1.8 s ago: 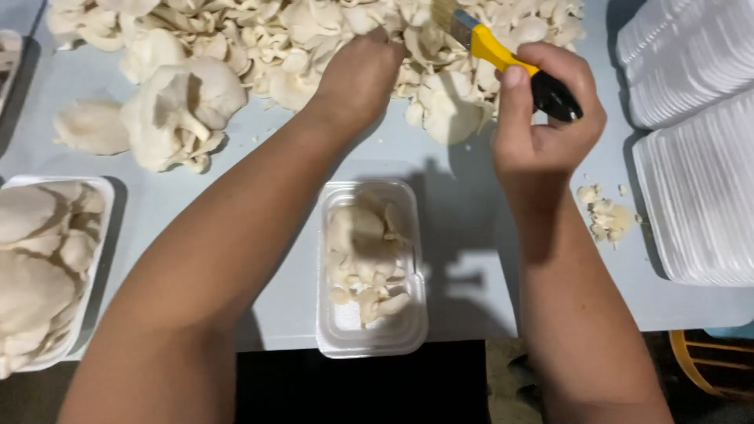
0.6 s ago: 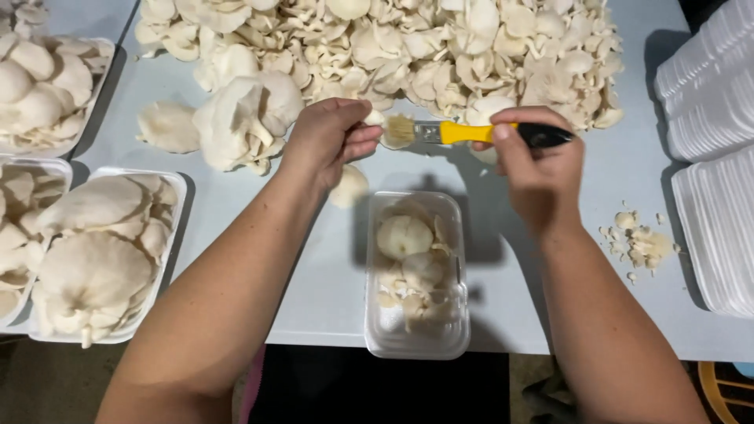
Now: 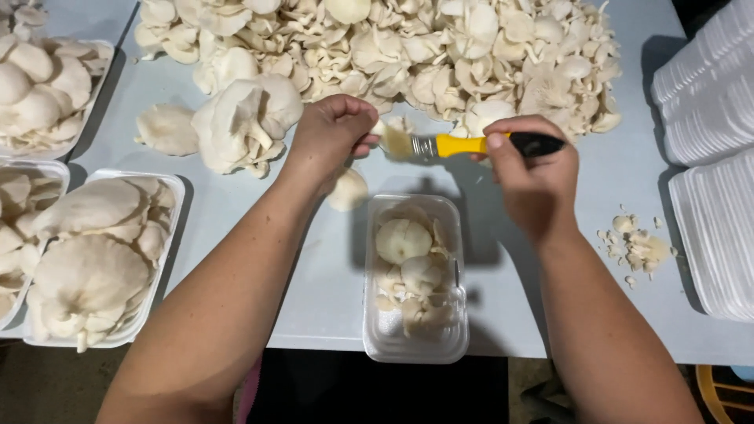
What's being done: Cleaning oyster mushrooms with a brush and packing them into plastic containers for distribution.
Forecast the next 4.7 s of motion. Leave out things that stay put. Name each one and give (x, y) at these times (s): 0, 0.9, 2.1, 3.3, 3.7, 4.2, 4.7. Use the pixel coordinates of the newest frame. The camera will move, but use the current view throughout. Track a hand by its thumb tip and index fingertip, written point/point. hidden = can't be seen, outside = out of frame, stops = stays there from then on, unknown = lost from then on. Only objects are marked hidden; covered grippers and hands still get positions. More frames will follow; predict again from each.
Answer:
yellow and black brush: (469, 145) (473, 130) (473, 133) (525, 113) (518, 116) (510, 115) (513, 111)
small oyster mushroom with thin stem: (381, 127) hidden (350, 130) (391, 323) stops
left hand: (375, 110)/(374, 115) (360, 155)/(371, 161) (353, 107)/(355, 94) (421, 180)/(429, 181) (390, 146)/(396, 148) (381, 127)/(388, 120) (374, 131)/(381, 116)
right hand: (491, 136)/(488, 136) (498, 118)/(498, 117) (516, 121)/(503, 120) (569, 98)/(558, 101) (555, 102)/(550, 104) (537, 101)/(537, 102) (539, 101)/(539, 100)

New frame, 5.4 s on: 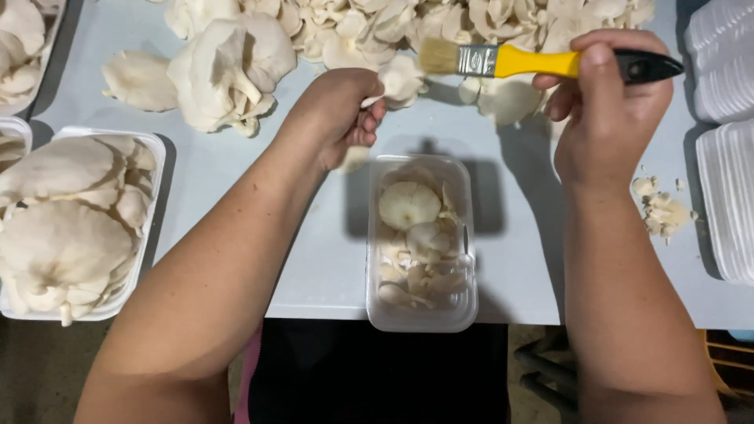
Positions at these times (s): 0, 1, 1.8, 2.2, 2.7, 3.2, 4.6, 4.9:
yellow and black brush: (542, 62) (556, 60) (528, 76) (510, 79) (528, 71) (528, 67) (556, 62) (549, 70)
long-stemmed oyster mushroom: (397, 82) (412, 243) stops
small oyster mushroom piece: hidden hidden hidden (401, 92) (392, 85) (392, 87) (420, 109) (410, 93)
left hand: (375, 91)/(380, 97) (425, 193)/(431, 190) (346, 69)/(356, 76) (384, 95)/(387, 86) (366, 84)/(381, 63) (366, 95)/(385, 95) (409, 116)/(418, 106) (398, 111)/(398, 84)
right hand: (595, 45)/(588, 48) (600, 40)/(600, 48) (568, 57)/(563, 61) (554, 54)/(545, 60) (566, 52)/(564, 56) (577, 52)/(568, 52) (604, 41)/(597, 46) (591, 47)/(588, 51)

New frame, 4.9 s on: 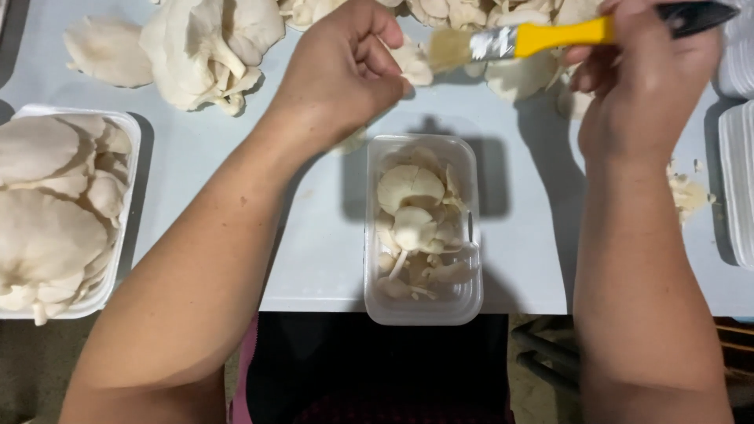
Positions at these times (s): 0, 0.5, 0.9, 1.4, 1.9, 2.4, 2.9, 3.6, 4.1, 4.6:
yellow and black brush: (570, 34) (580, 32) (574, 31) (572, 31) (566, 36) (549, 36) (557, 38) (553, 45) (550, 42) (571, 30)
small oyster mushroom piece: (411, 62) (430, 161) (444, 234) stops
oyster mushroom cluster with several caps: hidden hidden hidden hidden hidden (402, 45) (399, 43) (395, 39) (415, 55) (411, 73)
left hand: (398, 84)/(399, 52) (426, 238)/(449, 281) (397, 55)/(395, 62) (382, 49)/(414, 41) (375, 73)/(380, 69) (366, 47)/(375, 49) (367, 42)/(375, 55) (388, 26)/(373, 46) (404, 63)/(404, 43) (403, 65)/(409, 52)
right hand: (622, 6)/(618, 12) (632, 4)/(618, 15) outside/(623, 24) (627, 3)/(621, 35) (621, 7)/(619, 33) (595, 8)/(587, 39) (609, 17)/(600, 37) (597, 9)/(594, 33) (604, 15)/(598, 33) (625, 11)/(617, 25)

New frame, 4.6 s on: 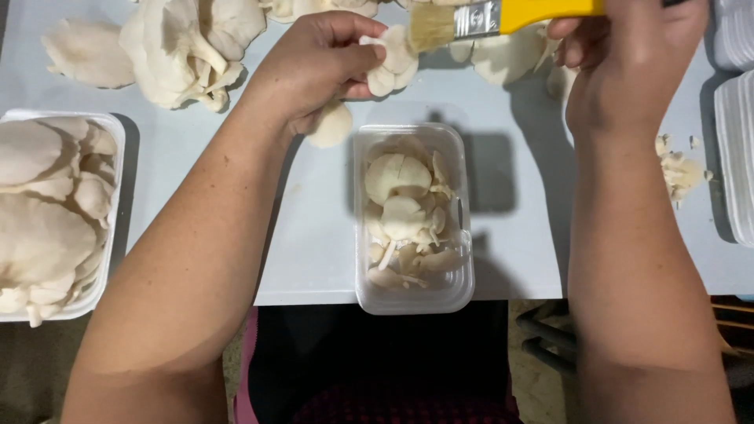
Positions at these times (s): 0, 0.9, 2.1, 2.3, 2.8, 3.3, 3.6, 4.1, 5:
yellow and black brush: (551, 7) (494, 45) (511, 46) (501, 38) (514, 58) (505, 35) (452, 40) (437, 39) (485, 46)
oyster mushroom cluster with several caps: (392, 60) (382, 67) (383, 61) (379, 65) (383, 59) (384, 68) (387, 65) (383, 66) (374, 63)
left hand: (383, 52)/(390, 38) (375, 60)/(382, 41) (374, 56)/(382, 38) (385, 60)/(393, 46) (368, 56)/(379, 33) (372, 66)/(385, 57) (371, 64)/(390, 48) (370, 60)/(381, 52) (370, 44)/(380, 34)
right hand: outside (565, 21)/(542, 43) (560, 17)/(554, 28) (553, 8)/(540, 15) (549, 21)/(559, 30) (609, 1)/(583, 15) (600, 7)/(580, 30) (602, 4)/(588, 21) (526, 17)/(517, 52)

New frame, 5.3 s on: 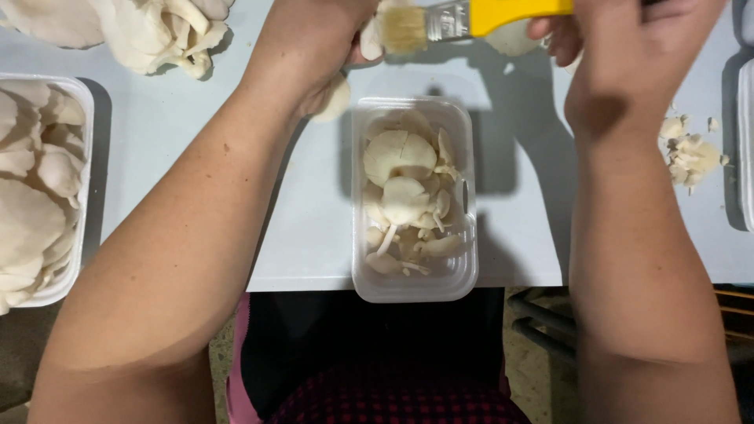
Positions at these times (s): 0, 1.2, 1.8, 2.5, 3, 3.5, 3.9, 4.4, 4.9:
yellow and black brush: (524, 8) (537, 34) (537, 27) outside outside outside outside outside (519, 27)
oyster mushroom cluster with several caps: (381, 28) (376, 14) (380, 7) (398, 12) (400, 10) (399, 10) (379, 2) (388, 4) (395, 7)
left hand: (371, 9)/(371, 10) outside outside outside (391, 3)/(354, 8) outside outside (366, 8)/(320, 0) (372, 17)/(314, 3)
right hand: outside/(577, 16) (574, 4)/(567, 25) outside/(564, 26) outside outside outside outside outside (549, 33)/(535, 28)

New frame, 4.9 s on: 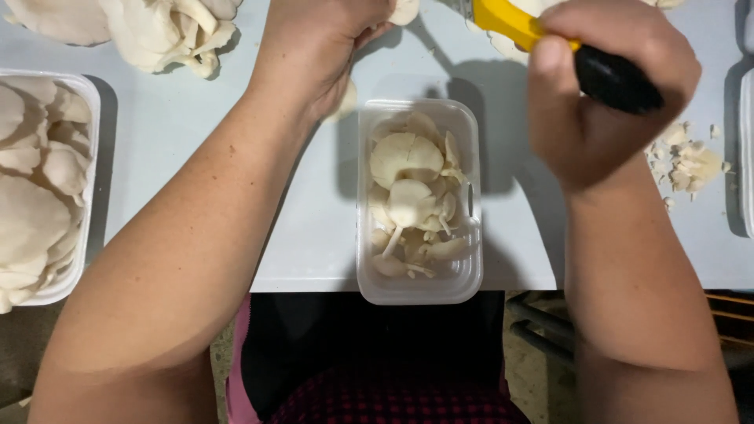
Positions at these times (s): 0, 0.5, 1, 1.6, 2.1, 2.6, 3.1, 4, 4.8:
yellow and black brush: (530, 33) (538, 44) (522, 41) (533, 24) (568, 13) (532, 26) outside outside outside
oyster mushroom cluster with several caps: (403, 11) (397, 14) (398, 25) (387, 17) (385, 13) (382, 21) (382, 18) (382, 14) (390, 18)
left hand: (380, 20)/(323, 5) (380, 14)/(332, 6) (407, 8)/outside (405, 7)/outside (384, 0)/outside outside outside outside outside
right hand: (561, 40)/(545, 34) (564, 58)/(565, 55) (553, 52)/(539, 46) (566, 29)/(556, 21) (623, 16)/(614, 10) (583, 10)/(579, 4) outside outside outside/(637, 4)

